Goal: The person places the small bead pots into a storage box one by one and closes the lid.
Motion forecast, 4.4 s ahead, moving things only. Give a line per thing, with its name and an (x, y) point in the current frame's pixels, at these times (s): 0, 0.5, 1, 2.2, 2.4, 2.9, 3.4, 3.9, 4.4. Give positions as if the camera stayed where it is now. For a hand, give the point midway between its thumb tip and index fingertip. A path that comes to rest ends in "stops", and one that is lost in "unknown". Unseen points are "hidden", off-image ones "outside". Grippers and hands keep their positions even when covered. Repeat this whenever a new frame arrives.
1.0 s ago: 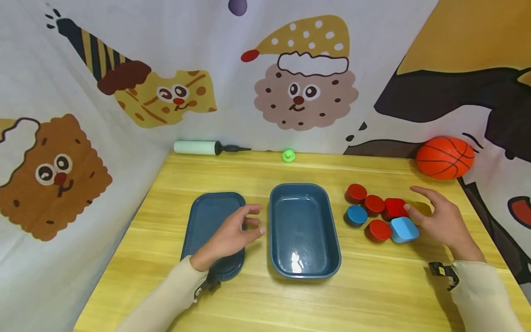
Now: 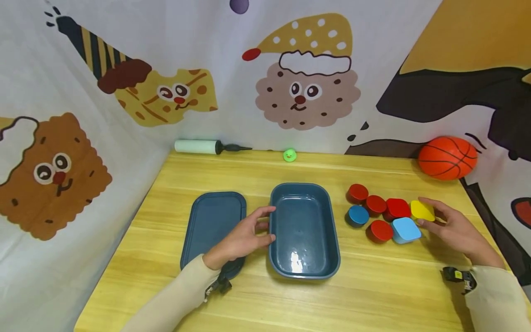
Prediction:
yellow square bead pot: (421, 212) (428, 205) (401, 197) (324, 213) (314, 222) (294, 248) (286, 256) stops
right hand: (420, 208) (430, 201) (404, 195) (321, 214) (310, 224) (289, 252) (281, 260) (282, 259) (299, 234)

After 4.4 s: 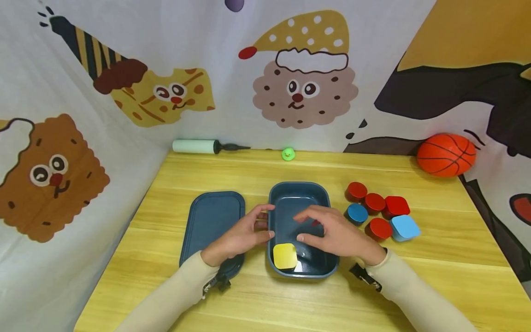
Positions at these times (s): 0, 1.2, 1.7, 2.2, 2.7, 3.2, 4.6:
red square bead pot: (396, 207) (396, 207) (396, 207) (397, 206) (403, 199) (391, 194) (314, 226)
right hand: (297, 233) (385, 189) (395, 199) (394, 201) (404, 196) (391, 191) (311, 228)

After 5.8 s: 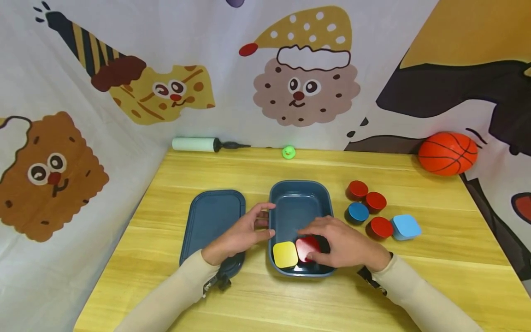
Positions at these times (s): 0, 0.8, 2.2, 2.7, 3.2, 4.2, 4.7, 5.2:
red round bead pot: (375, 202) hidden (375, 202) (381, 196) (369, 190) (307, 203) (288, 220) (283, 227)
right hand: (304, 246) (345, 205) (378, 200) (385, 194) (371, 188) (308, 204) (288, 221) (282, 231)

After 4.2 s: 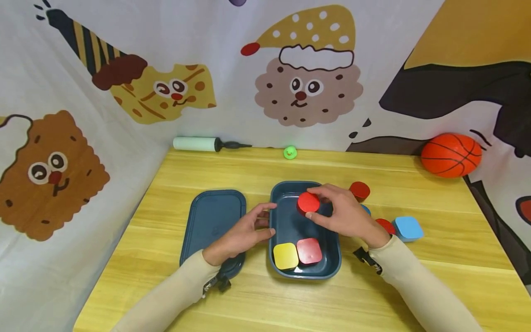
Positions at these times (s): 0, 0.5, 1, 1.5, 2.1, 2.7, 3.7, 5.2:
red round bead pot: (309, 204) (289, 221) (284, 228) stops
light blue square bead pot: (407, 230) (407, 230) (407, 230) (407, 230) (407, 230) (407, 230) (407, 230) (413, 214)
right hand: (310, 205) (289, 222) (283, 232) (284, 228) (307, 212) (350, 202) (402, 217) (414, 214)

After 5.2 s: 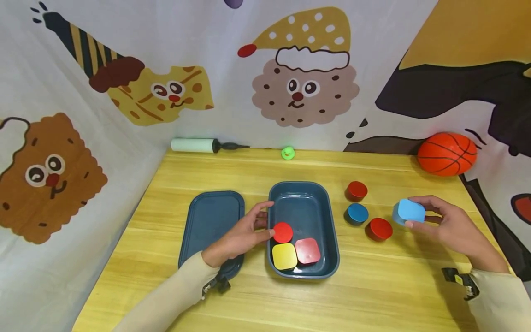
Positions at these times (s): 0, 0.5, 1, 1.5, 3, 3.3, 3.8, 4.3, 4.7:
light blue square bead pot: (409, 213) (377, 202) (338, 200) (314, 211) (304, 233) stops
right hand: (411, 212) (378, 203) (337, 200) (311, 213) (303, 228) (312, 217) (345, 203) (377, 206) (384, 220)

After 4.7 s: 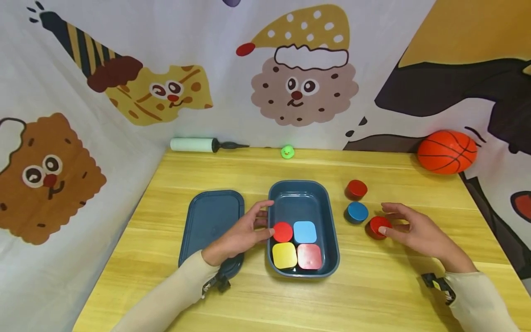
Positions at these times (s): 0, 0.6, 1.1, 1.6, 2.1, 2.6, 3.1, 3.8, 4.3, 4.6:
red round bead pot: (378, 228) (380, 229) (388, 217) (375, 203) (349, 192) (318, 192) (292, 200) (282, 212) stops
right hand: (384, 219) (380, 228) (388, 216) (376, 201) (349, 190) (318, 192) (292, 201) (281, 213) (283, 209) (290, 201)

